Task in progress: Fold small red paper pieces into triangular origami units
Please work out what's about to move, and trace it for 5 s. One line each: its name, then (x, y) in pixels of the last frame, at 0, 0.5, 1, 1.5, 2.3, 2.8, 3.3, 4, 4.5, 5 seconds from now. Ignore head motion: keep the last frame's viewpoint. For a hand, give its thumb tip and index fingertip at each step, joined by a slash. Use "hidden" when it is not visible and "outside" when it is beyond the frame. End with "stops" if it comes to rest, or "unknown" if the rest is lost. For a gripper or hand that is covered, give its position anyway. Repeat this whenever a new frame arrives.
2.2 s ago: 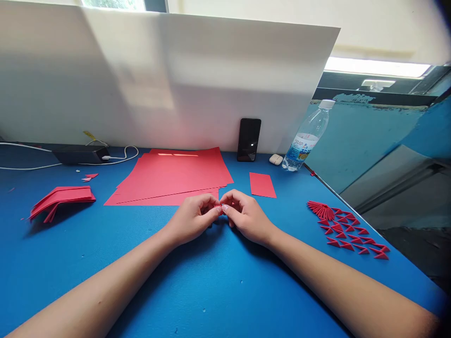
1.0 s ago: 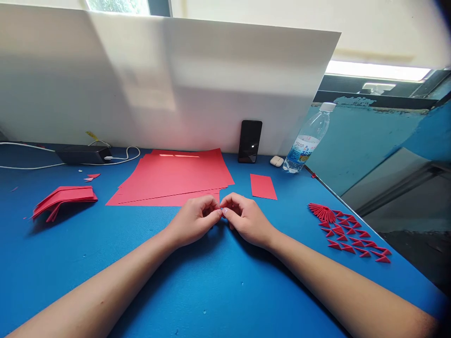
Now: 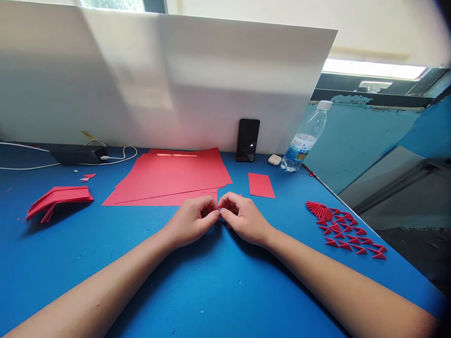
left hand: (219, 213)/(217, 218) (219, 213)/(217, 219) (219, 213)/(217, 219) (220, 214)/(217, 219) (219, 214)/(217, 219) (221, 210)/(220, 215) (219, 204)/(221, 202) (217, 200)/(217, 196) (222, 210)/(221, 202) (218, 199)/(221, 202)
right hand: (221, 211)/(220, 213) (222, 211)/(220, 214) (222, 211)/(220, 214) (223, 212)/(221, 214) (223, 212)/(221, 213) (223, 208)/(221, 210) (223, 202)/(222, 202) (222, 206)/(220, 200) (223, 201)/(224, 202) (222, 201)/(222, 199)

